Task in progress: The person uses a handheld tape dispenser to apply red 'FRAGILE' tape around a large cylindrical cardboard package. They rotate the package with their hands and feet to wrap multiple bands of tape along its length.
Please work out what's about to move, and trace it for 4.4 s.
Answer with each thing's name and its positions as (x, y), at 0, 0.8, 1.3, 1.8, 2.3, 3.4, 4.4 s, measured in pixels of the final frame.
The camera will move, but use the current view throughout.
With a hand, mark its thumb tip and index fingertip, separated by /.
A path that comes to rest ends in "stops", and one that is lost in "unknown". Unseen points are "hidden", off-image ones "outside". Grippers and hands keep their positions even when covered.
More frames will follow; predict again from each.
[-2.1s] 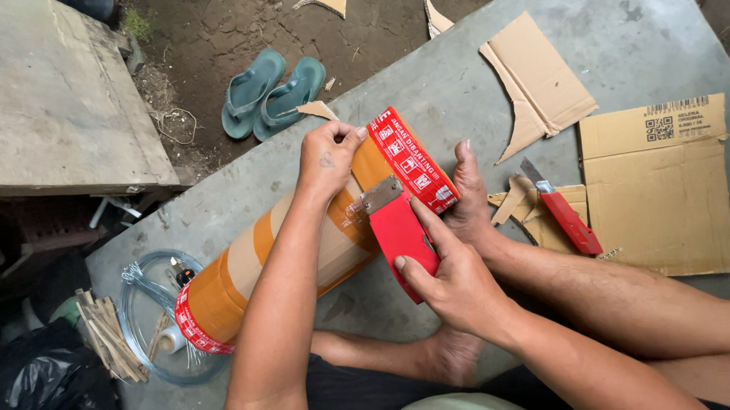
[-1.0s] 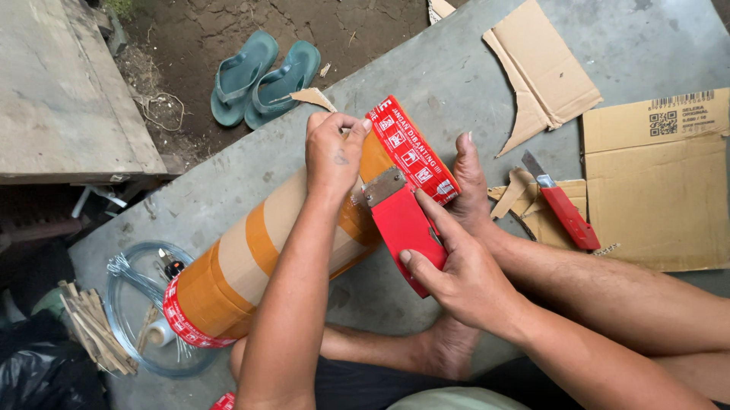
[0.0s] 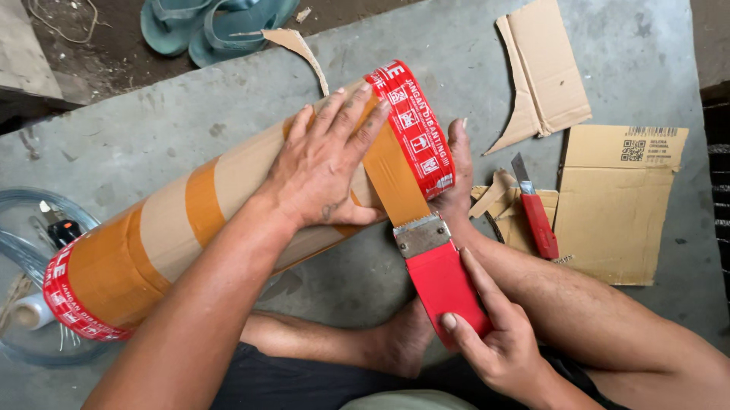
cylindrical cardboard package: (257, 205) (263, 204) (267, 198) (273, 198) (255, 221) (189, 123) (243, 109)
red handheld tape dispenser: (441, 279) (445, 282) (434, 247) (434, 239) (430, 235) (346, 22) (387, 160)
left hand: (376, 218)/(383, 101) (376, 217)/(386, 101) (377, 217)/(387, 98) (392, 217)/(435, 184) (416, 148)/(357, 68) (332, 110)/outside (337, 130)/(284, 18)
right hand: (450, 319)/(469, 254) (453, 315)/(472, 254) (442, 281)/(459, 227) (437, 265)/(454, 218) (438, 262)/(453, 214) outside (395, 182)/(412, 136)

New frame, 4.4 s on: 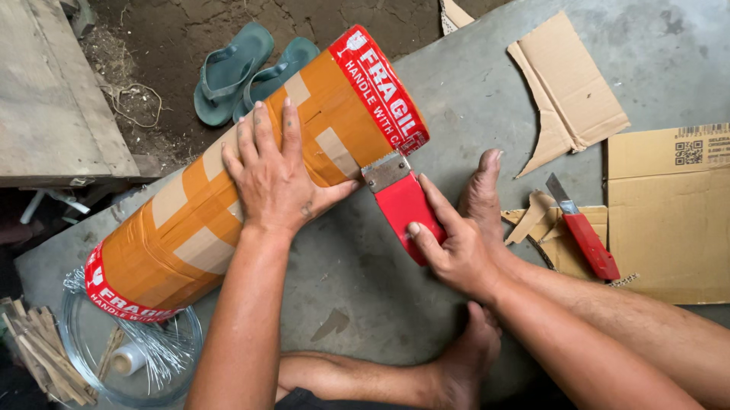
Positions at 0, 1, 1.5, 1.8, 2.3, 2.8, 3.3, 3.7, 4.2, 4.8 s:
cylindrical cardboard package: (260, 182) (251, 226) (275, 295) (288, 285) (290, 279) (315, 251) (330, 238) (329, 235) (324, 236) (295, 258)
red handheld tape dispenser: (405, 207) (414, 234) (432, 239) (394, 201) (392, 190) (447, 292) (446, 318) (447, 307) stops
left hand: (351, 186)/(285, 100) (136, 323)/(131, 320) (150, 340)/(160, 343) (170, 312)/(129, 322) (410, 268)/(352, 185) (402, 253)/(353, 182) (402, 256)/(354, 175) (400, 258)/(352, 176) (397, 261)/(345, 180) (423, 223)/(364, 141)
right hand: (415, 229)/(423, 181) (421, 170)/(428, 130) (393, 174)/(430, 176) (369, 169)/(412, 140) (371, 188)/(382, 162) (455, 353)/(470, 258) (466, 373)/(478, 290) (469, 355)/(480, 282) (461, 338)/(473, 270) (458, 341)/(468, 282)

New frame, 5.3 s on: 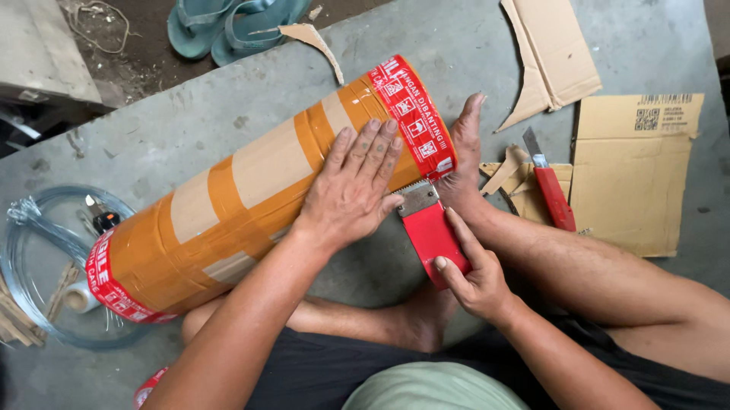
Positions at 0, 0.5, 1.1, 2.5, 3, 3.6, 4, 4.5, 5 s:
cylindrical cardboard package: (274, 199) (269, 203) (207, 142) (237, 121) (241, 120) (219, 121) (227, 132) (234, 158) (259, 195)
red handheld tape dispenser: (432, 233) (433, 231) (324, 29) (389, 171) (391, 157) (436, 258) (444, 275) (443, 265) (425, 257)
left hand: (402, 200)/(395, 135) (337, 242)/(289, 194) (339, 145)/(281, 56) (335, 141)/(328, 52) (341, 131)/(384, 105) (364, 180)/(378, 160) (352, 112)/(296, 29) (369, 165)/(343, 98) (349, 180)/(305, 112)
right hand: (440, 260)/(454, 211) (439, 253)/(450, 202) (314, 11)/outside (398, 190)/(404, 145) (397, 157)/(403, 130) (442, 255)/(431, 224) (456, 273)/(446, 242) (458, 279)/(452, 230) (439, 298)/(449, 236)

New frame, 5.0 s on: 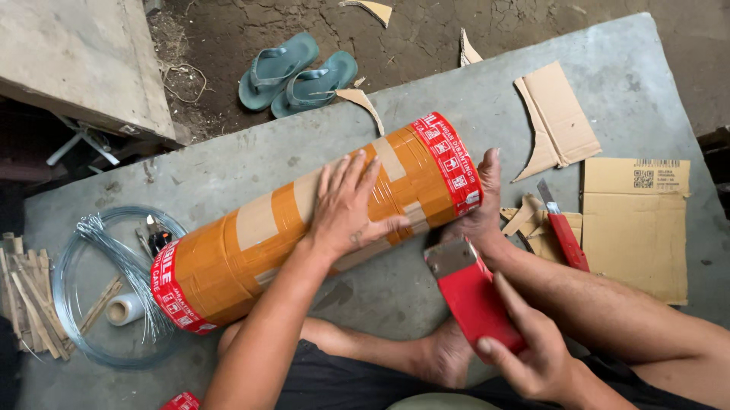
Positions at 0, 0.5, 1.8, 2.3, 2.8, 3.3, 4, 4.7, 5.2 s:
cylindrical cardboard package: (319, 222) (322, 218) (359, 195) (361, 192) (346, 201) (363, 193) (389, 187) (363, 199) (295, 178)
red handheld tape dispenser: (473, 298) (475, 313) (491, 253) (495, 245) (489, 249) (484, 249) (495, 250) (481, 255) (369, 209)
left hand: (407, 216)/(375, 153) (419, 312)/(437, 292) (421, 165)/(420, 164) (423, 170)/(422, 160) (417, 172)/(388, 125) (412, 243)/(442, 176) (424, 240)/(466, 184) (402, 252)/(406, 203) (372, 188)/(343, 116)
right hand: (486, 342)/(500, 279) (496, 364)/(478, 352) (455, 303)/(468, 245) (455, 299)/(469, 240) (458, 303)/(470, 244) (463, 305)/(476, 250) (467, 299)/(481, 252) (459, 291)/(474, 248) (414, 191)/(421, 146)

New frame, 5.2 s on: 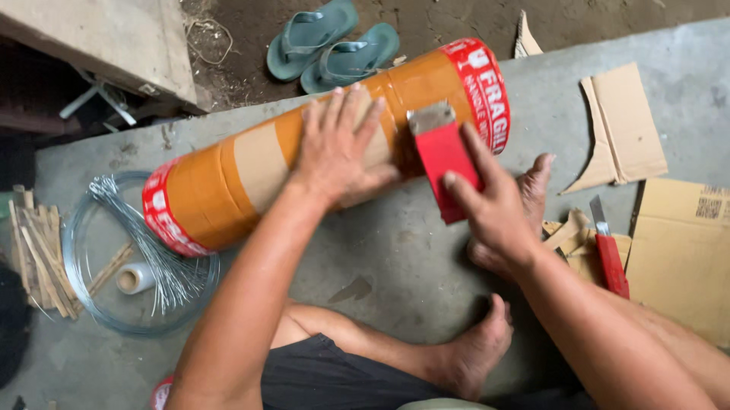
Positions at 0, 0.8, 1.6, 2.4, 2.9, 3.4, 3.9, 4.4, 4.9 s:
cylindrical cardboard package: (325, 148) (319, 145) (328, 167) (328, 179) (334, 217) (322, 204) (339, 195) (365, 182) (363, 181)
red handheld tape dispenser: (445, 163) (419, 196) (454, 215) (437, 231) (437, 231) (396, 182) (470, 266) (492, 278) (492, 262)
left hand: (401, 174)/(383, 90) (406, 169)/(381, 75) (287, 183)/(227, 158) (177, 223)/(195, 222) (208, 228)/(161, 230) (427, 222)/(392, 134) (432, 216)/(397, 128) (437, 214)/(408, 125) (433, 211)/(405, 109)
right hand: (451, 179)/(464, 134) (477, 227)/(495, 180) (473, 210)/(485, 170) (508, 129)/(497, 129) (491, 125)/(525, 107) (428, 131)/(441, 96) (481, 277)/(499, 215) (487, 311)/(508, 261) (482, 282)/(503, 235)

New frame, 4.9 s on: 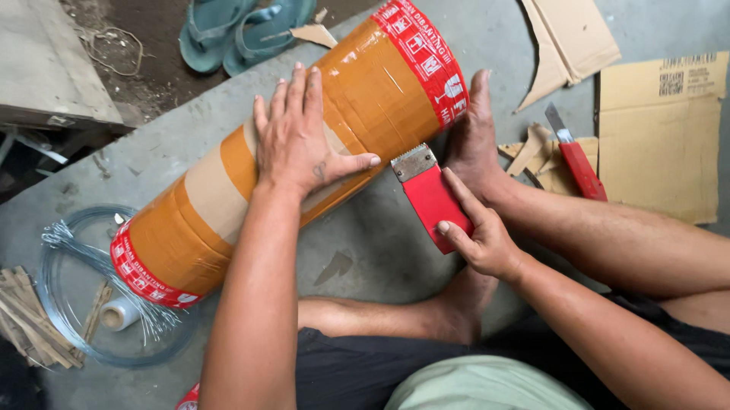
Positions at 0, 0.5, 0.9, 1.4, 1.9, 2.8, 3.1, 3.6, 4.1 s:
cylindrical cardboard package: (291, 159) (269, 125) (252, 119) (264, 119) (272, 121) (280, 119) (272, 131) (271, 126) (288, 154)
red handheld tape dispenser: (432, 199) (380, 127) (347, 74) (431, 158) (437, 141) (524, 197) (533, 206) (548, 198) (557, 182)
left hand: (374, 168)/(310, 70) (362, 134)/(322, 35) (360, 119)/(295, 15) (360, 106)/(297, 10) (364, 102)/(310, 30) (391, 130)/(420, 90) (378, 164)/(397, 130) (375, 99)/(356, 52) (408, 134)/(350, 63)
right hand: (443, 225)/(450, 171) (408, 123)/(415, 56) (367, 47)/outside (452, 185)/(456, 132) (439, 158)/(443, 113) (534, 199)/(506, 173) (549, 202)/(520, 175) (594, 190)/(561, 155) (595, 207)/(601, 130)

